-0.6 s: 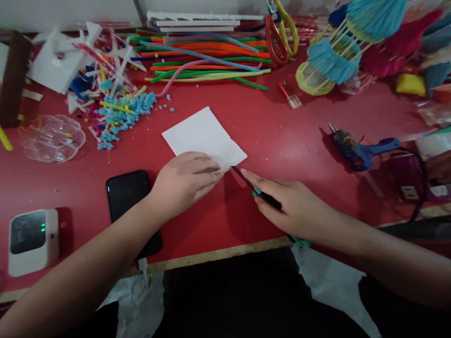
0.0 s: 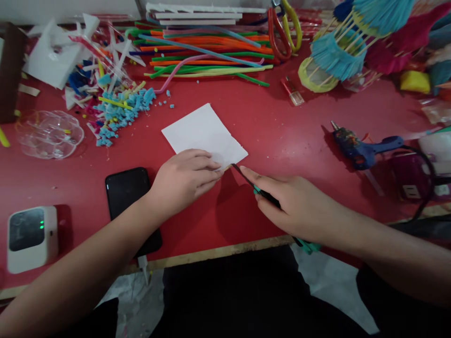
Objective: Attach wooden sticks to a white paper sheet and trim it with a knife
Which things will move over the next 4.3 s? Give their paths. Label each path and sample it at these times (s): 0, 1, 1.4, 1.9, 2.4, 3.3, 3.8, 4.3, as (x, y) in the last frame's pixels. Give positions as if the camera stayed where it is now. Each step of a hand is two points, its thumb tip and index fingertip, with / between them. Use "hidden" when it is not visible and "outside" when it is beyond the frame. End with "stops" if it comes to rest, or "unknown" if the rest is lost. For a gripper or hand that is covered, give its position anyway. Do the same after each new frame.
black and teal utility knife: (272, 202) (279, 191) (259, 212) (258, 214) (257, 214) (270, 167) (277, 144) (281, 145)
left hand: (219, 180)/(223, 178) (207, 178)/(223, 178) (208, 174)/(222, 178) (206, 177)/(221, 179) (206, 178)/(222, 179) (206, 178)/(223, 180) (208, 177)/(224, 169) (211, 178)/(220, 164)
right hand: (259, 196)/(238, 169) (267, 192)/(244, 173) (253, 214)/(234, 188) (251, 214)/(227, 189) (251, 217)/(224, 189) (258, 216)/(232, 191) (265, 145)/(262, 126) (239, 161)/(232, 166)

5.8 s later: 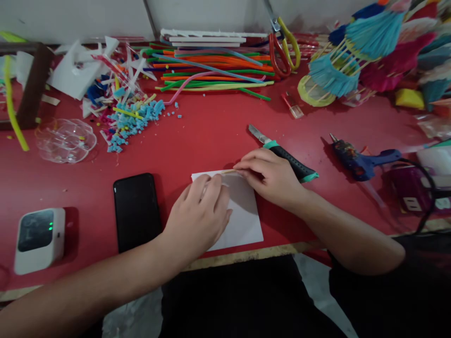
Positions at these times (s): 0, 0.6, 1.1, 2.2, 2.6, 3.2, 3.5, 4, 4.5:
white paper sheet: (228, 207) (235, 204) (236, 207) (245, 203) stops
left hand: (228, 210)/(222, 189) (236, 212)/(230, 188) (242, 225)/(229, 189) (246, 215)/(233, 192) (247, 215)/(231, 194) (246, 215)/(230, 195) stops
right hand: (241, 171)/(233, 171) (242, 176)/(241, 181) (241, 175)/(238, 178) (239, 175)/(233, 181) (237, 177)/(232, 182) stops

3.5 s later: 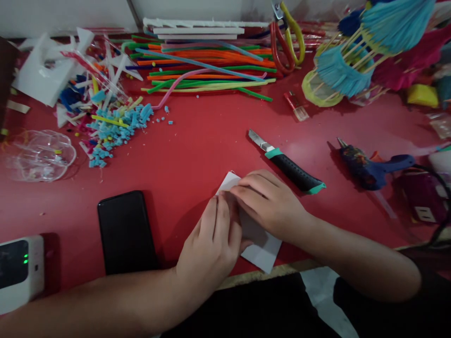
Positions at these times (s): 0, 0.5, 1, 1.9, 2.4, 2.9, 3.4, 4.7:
right hand: (238, 197)/(231, 196) (238, 197)/(231, 197) (238, 197)/(231, 196) (245, 192)/(242, 195) (242, 191)/(238, 194) (242, 194)/(237, 197) stops

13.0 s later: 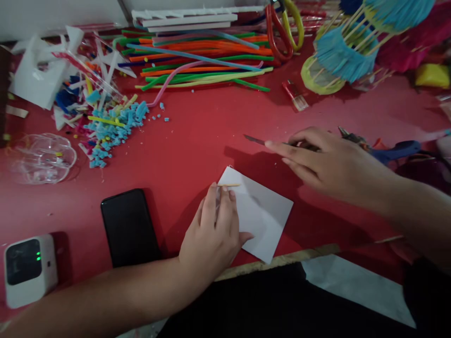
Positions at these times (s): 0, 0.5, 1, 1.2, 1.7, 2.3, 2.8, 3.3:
white paper sheet: (249, 212) (249, 212) (241, 208) (239, 202) (237, 200) (240, 207) stops
small wooden stick: (229, 185) (229, 185) (244, 167) (239, 171) (237, 181) (229, 188) stops
left hand: (249, 228)/(231, 195) (251, 227)/(230, 195) (238, 242)/(226, 201) (237, 231)/(221, 197) (231, 232)/(236, 205) (233, 224)/(237, 211) (233, 224)/(235, 208) (233, 223)/(236, 208)
right hand: (289, 162)/(265, 146) (249, 185)/(242, 179) (260, 171)/(253, 175) (258, 173)/(250, 176) (251, 179)/(247, 184) (240, 187)/(235, 190) stops

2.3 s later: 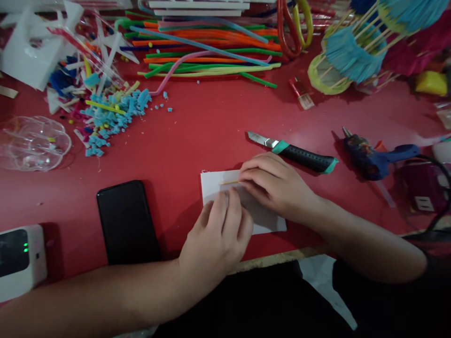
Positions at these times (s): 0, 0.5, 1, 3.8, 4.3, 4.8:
black and teal utility knife: (292, 152) (292, 152) (292, 152) (273, 170) stops
left hand: (235, 220)/(240, 207) (235, 219)/(238, 203) (234, 219)/(239, 203) (234, 219)/(234, 198) stops
right hand: (244, 182)/(239, 185) (244, 182)/(240, 184) (245, 181)/(240, 183) (271, 181)/(235, 177) stops

